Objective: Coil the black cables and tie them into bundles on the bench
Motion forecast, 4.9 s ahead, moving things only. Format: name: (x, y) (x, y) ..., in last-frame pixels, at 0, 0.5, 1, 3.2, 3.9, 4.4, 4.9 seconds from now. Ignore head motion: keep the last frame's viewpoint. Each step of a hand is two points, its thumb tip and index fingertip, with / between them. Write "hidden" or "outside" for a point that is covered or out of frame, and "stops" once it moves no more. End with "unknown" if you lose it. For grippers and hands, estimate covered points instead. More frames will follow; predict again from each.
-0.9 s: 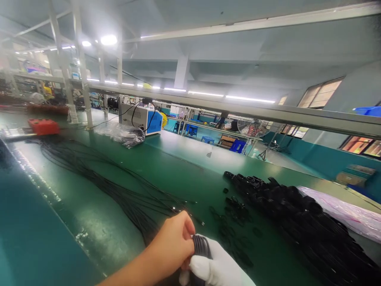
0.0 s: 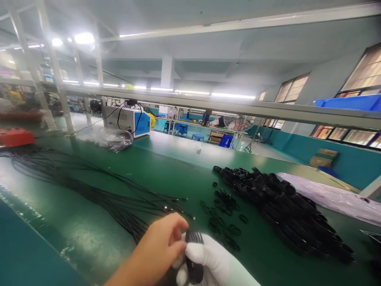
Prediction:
black cable: (194, 254) (194, 249) (228, 228) (203, 240) (206, 243) (208, 245) (201, 239)
left hand: (179, 243)/(185, 235) (183, 243)/(188, 245) (187, 213)/(186, 215) (198, 264)/(208, 230) (200, 219)/(201, 217) (204, 225)/(208, 219) (201, 219)/(198, 222)
right hand: (188, 245)/(178, 246) (183, 269)/(178, 259) (224, 217)/(216, 215) (195, 237)/(191, 218) unknown

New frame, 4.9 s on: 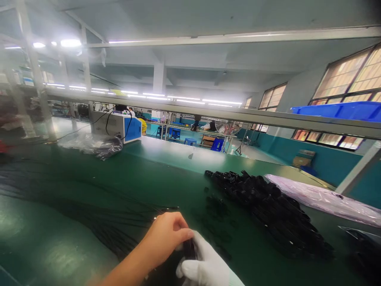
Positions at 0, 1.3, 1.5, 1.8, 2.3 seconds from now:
left hand: (189, 229)/(186, 233) (172, 240)/(187, 236) (173, 235)/(187, 234) (175, 231)/(186, 230) (175, 252)/(187, 227)
right hand: (182, 260)/(179, 243) (181, 273)/(172, 246) (181, 271)/(171, 243) (192, 246)/(175, 238) (188, 250)/(176, 243)

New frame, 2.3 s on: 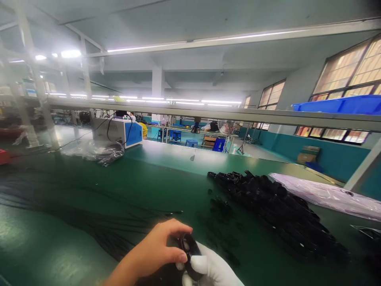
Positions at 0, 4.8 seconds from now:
black cable: (191, 254) (186, 270)
left hand: (181, 259)/(192, 232) (180, 245)/(186, 253)
right hand: (194, 257)/(181, 250) (183, 262)/(162, 284)

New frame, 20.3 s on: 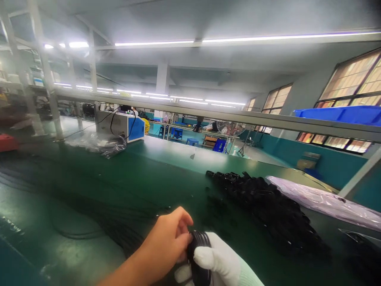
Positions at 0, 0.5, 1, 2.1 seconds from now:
black cable: (199, 254) (197, 251) (203, 252) (214, 245)
left hand: (188, 237)/(192, 229) (186, 236)/(187, 234) (186, 255)/(191, 248) (184, 227)/(187, 226)
right hand: (196, 252)/(183, 251) (190, 244)/(183, 249) (198, 237)/(187, 242) (210, 235)/(201, 233)

